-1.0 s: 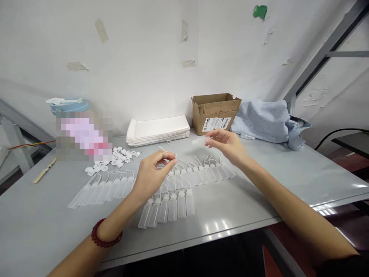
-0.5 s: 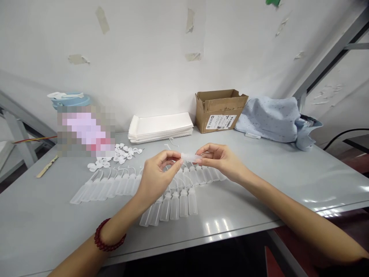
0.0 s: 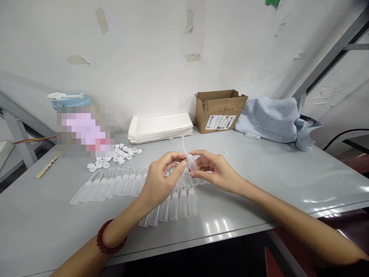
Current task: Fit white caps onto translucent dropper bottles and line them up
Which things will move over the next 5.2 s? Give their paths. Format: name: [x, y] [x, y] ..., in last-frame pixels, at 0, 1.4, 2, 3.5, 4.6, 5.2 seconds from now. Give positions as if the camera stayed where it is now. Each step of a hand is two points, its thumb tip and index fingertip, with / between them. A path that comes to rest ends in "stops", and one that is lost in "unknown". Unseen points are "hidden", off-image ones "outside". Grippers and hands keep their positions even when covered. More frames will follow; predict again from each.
translucent dropper bottle: [192, 164] [192, 165] [199, 173] [201, 203] [201, 206] [199, 205]
dropper tip with thin tether: [187, 155] [190, 153] [197, 157] hidden hidden hidden
left hand: [186, 163]/[187, 160] [193, 176]/[192, 151] [199, 182]/[200, 158] [203, 215]/[203, 196] [202, 215]/[199, 199] [200, 213]/[197, 200]
right hand: [191, 175]/[187, 157] [186, 180]/[191, 158] [198, 159]/[194, 166] [209, 197]/[210, 199] [207, 202]/[213, 207] [207, 201]/[209, 205]

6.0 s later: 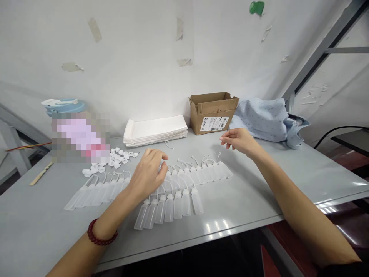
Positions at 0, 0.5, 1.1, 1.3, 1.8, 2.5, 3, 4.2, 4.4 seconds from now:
translucent dropper bottle: [243, 134] [243, 133] [240, 132] [231, 130] [190, 160] [192, 163] [192, 166] stops
dropper tip with thin tether: [167, 143] [167, 145] [166, 146] [166, 149] [178, 162] [182, 164] [183, 166] [185, 154] [188, 155]
left hand: [163, 162]/[168, 162] [162, 145]/[169, 145] [162, 147]/[166, 150] [164, 149]/[167, 150] [176, 159]/[179, 159] [179, 162]/[180, 162] [182, 163]/[182, 164] [188, 175]/[186, 152] [195, 182]/[195, 157]
right hand: [220, 138]/[221, 142] [248, 137]/[240, 131] [244, 138]/[236, 131] [230, 133]/[226, 129] [195, 165]/[200, 160] [193, 168]/[194, 160] [192, 170]/[194, 163] [193, 164]/[188, 160] [193, 164]/[189, 160]

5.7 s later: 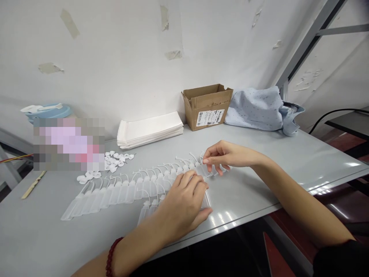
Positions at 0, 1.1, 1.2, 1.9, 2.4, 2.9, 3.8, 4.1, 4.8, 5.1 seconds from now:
translucent dropper bottle: hidden [224, 163] [224, 163] [224, 163] [223, 160] [207, 142] [179, 164] [178, 165] [180, 166] [182, 165]
small white cap: hidden hidden hidden [136, 157] [139, 153] [154, 153] [171, 161] [169, 163] [170, 165] [172, 163]
left hand: [210, 209]/[207, 191] [117, 153]/[120, 155] [125, 155]/[127, 153] [138, 157]/[140, 157] [142, 154]/[141, 149] [157, 154]/[158, 148] [173, 165]/[172, 157] [172, 165]/[174, 159] [172, 167]/[173, 162] [168, 163]/[169, 161]
right hand: [204, 163]/[208, 169] [209, 143]/[212, 149] [209, 143]/[212, 148] [223, 159]/[221, 153] [228, 168]/[216, 155] [209, 151]/[203, 137] [175, 167]/[173, 157] [176, 169]/[172, 161] [174, 170]/[175, 161] [173, 170]/[176, 161]

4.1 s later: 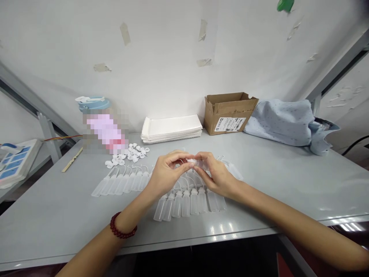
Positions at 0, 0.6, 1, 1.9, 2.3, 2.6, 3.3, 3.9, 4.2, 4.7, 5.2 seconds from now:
translucent dropper bottle: [200, 164] [203, 165] [205, 164] [203, 163] [202, 163] [202, 165] [200, 165] [201, 166] [201, 167] [198, 165] [225, 133]
small white cap: [191, 162] [193, 163] [195, 161] [191, 161] [190, 161] [192, 163] [191, 165] [191, 166] [193, 167] [193, 164] [222, 129]
left hand: [195, 163]/[196, 158] [195, 166]/[195, 161] [192, 160]/[192, 159] [195, 164]/[195, 160] [193, 161]/[194, 166] [193, 164]/[194, 166] [193, 165]/[196, 168] [191, 167]/[194, 169] [194, 171]/[196, 170] [195, 167]/[196, 167] [145, 151]/[151, 149]
right hand: [197, 168]/[195, 160] [196, 168]/[198, 160] [195, 168]/[199, 160] [196, 166]/[195, 161] [198, 168]/[194, 160] [196, 168]/[198, 166] [197, 169]/[194, 165] [196, 166]/[203, 176] [199, 166]/[205, 179] [197, 164]/[214, 176] [223, 136]/[223, 133]

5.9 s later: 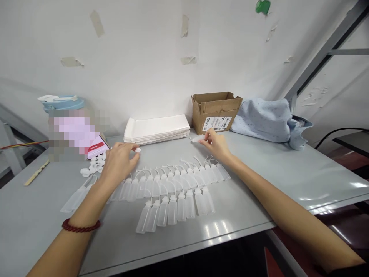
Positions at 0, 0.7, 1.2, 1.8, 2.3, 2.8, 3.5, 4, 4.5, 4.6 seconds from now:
translucent dropper bottle: [199, 138] [204, 144] stops
translucent dropper bottle: [224, 172] [224, 172] [223, 171] [219, 157] [199, 155] [189, 164] [189, 168] stops
small white cap: [138, 150] [146, 151] [146, 151] [155, 154] [179, 166] [180, 166] [181, 168] stops
left hand: [138, 152]/[139, 148] [146, 152]/[146, 150] [146, 153]/[146, 151] [156, 155]/[157, 152] [182, 167]/[186, 164] [182, 168]/[186, 164] [179, 171]/[184, 169] [182, 169]/[184, 172] [182, 165]/[180, 164] [181, 166]/[181, 176]
right hand: [200, 141]/[206, 139] [224, 164]/[218, 158] [231, 181]/[218, 165] [226, 164]/[212, 151] [199, 161]/[189, 148] [196, 168]/[181, 161] [191, 171]/[181, 164] [189, 174]/[181, 165] [189, 171]/[183, 162] [190, 172]/[182, 163]

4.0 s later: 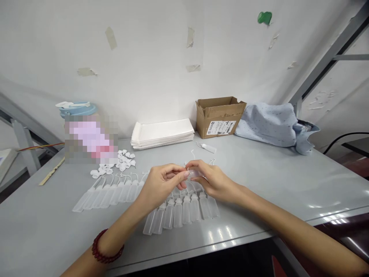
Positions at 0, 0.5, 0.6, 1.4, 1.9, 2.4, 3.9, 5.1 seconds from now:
translucent dropper bottle: [195, 173] [197, 170] [197, 173] [197, 177] [194, 177] [195, 178] [209, 147] [210, 149]
small white cap: [189, 173] [187, 170] [189, 172] [187, 179] [185, 177] [187, 178] [202, 145] [203, 147]
small white cap: hidden hidden hidden hidden hidden hidden [132, 162] [147, 155]
left hand: [187, 172]/[189, 176] [187, 169]/[186, 167] [187, 170]/[186, 180] [188, 174]/[182, 190] [190, 178]/[182, 194] [188, 180]/[181, 190] [129, 161]/[134, 161] [151, 156]/[150, 155]
right hand: [194, 178]/[186, 169] [195, 175]/[188, 165] [195, 176]/[187, 166] [193, 183]/[184, 163] [192, 180]/[185, 174] [192, 182]/[189, 178] [212, 142]/[214, 140] [226, 179]/[216, 161]

